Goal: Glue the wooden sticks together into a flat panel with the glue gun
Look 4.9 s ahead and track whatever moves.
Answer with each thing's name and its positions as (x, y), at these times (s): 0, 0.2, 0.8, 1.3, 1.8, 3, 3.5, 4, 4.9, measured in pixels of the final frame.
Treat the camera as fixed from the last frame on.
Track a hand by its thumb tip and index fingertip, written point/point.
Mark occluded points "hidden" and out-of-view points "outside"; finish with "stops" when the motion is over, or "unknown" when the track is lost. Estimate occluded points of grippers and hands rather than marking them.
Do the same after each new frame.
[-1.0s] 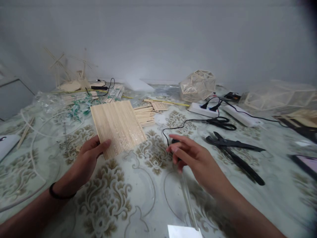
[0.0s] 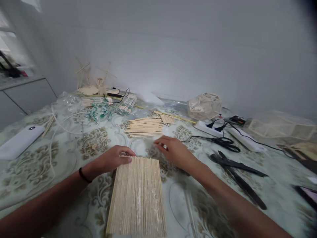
black hot glue gun: hidden hidden hidden (193, 166) (193, 166) (185, 165) (204, 160) (206, 195) (192, 229)
single wooden stick: hidden hidden (170, 164) (162, 191) stops
left hand: (133, 160)/(135, 159) (130, 157)/(134, 158) (134, 165)/(132, 159) (149, 208)/(156, 174) (147, 203)/(160, 178) (145, 197)/(162, 182) (145, 198)/(161, 183) (146, 198)/(161, 182) (148, 199)/(161, 182)
right hand: (157, 145)/(154, 145) (143, 137)/(144, 135) (161, 149)/(161, 150) (167, 226)/(159, 189) (164, 236)/(157, 194) (198, 172)/(186, 156) (200, 166)/(198, 162) (194, 206)/(189, 195) outside/(199, 236)

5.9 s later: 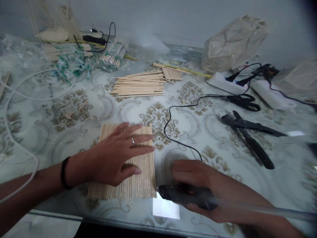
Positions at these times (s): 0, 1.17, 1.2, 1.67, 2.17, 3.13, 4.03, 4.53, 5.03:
black hot glue gun: (186, 196) (185, 188) (185, 188) (184, 183) (184, 180) hidden (179, 164) (180, 168) (179, 160)
left hand: (137, 169)/(155, 151) (137, 169)/(154, 151) (137, 169)/(154, 151) (137, 168)/(154, 151) (137, 168)/(154, 150) (137, 168)/(154, 151) (138, 169)/(155, 141) stops
right hand: (176, 201)/(191, 199) (176, 190)/(184, 194) (175, 190)/(183, 194) (176, 183)/(183, 190) (174, 183)/(184, 189) unknown

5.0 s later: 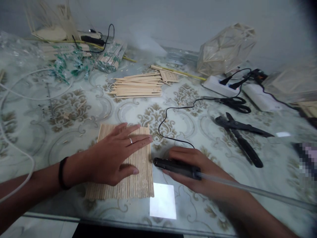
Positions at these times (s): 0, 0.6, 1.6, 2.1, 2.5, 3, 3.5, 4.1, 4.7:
black hot glue gun: (175, 160) (175, 151) (174, 150) (172, 147) (171, 145) (170, 140) (169, 137) (167, 135) (170, 139)
left hand: (135, 168)/(150, 141) (135, 168)/(150, 141) (134, 169)/(149, 144) (134, 168)/(151, 143) (135, 169)/(143, 147) stops

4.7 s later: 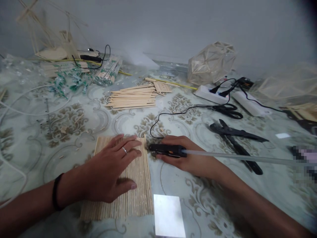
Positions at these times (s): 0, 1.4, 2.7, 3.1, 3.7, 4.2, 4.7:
black hot glue gun: (167, 150) (171, 159) (175, 147) (185, 136) (183, 138) stops
left hand: (132, 182)/(141, 158) (132, 182)/(141, 158) (130, 181)/(144, 160) (130, 183)/(143, 161) (143, 205)/(144, 161) (140, 200)/(145, 160) (139, 200)/(146, 158)
right hand: (156, 155)/(165, 158) (161, 168)/(165, 167) (167, 155)/(151, 154) (177, 143)/(178, 138) (159, 191)/(149, 154) (149, 196)/(146, 153) (150, 194)/(147, 152)

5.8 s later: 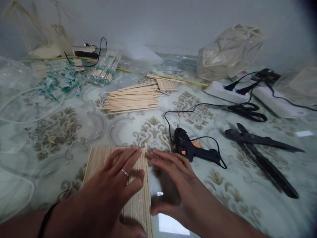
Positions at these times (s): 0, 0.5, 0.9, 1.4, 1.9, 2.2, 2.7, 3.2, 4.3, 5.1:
flat panel of wooden sticks: (116, 193) (116, 194) (116, 194) (116, 195) (116, 194) (116, 194) (116, 196) (116, 195) (115, 192) (113, 201)
right hand: (151, 207)/(149, 161) (149, 204)/(148, 160) (154, 225)/(144, 160) (156, 233)/(143, 168) (156, 224)/(142, 170) (155, 226)/(142, 170) (153, 229)/(142, 168) (153, 237)/(143, 167) (153, 194)/(147, 168) (196, 166)/(177, 163)

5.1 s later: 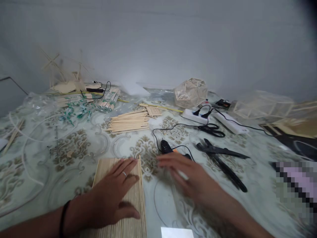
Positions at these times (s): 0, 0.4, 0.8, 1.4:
flat panel of wooden sticks: (117, 200) (116, 203) (115, 203) (127, 215)
black cutting pliers: (218, 155) (218, 155) (234, 153) (173, 196)
left hand: (137, 217)/(139, 180) (122, 201)/(128, 163) (120, 202)/(127, 160) (144, 203)/(146, 191)
right hand: (171, 166)/(161, 166) (221, 164)/(226, 150) (234, 161)/(229, 153) (180, 188)/(163, 172)

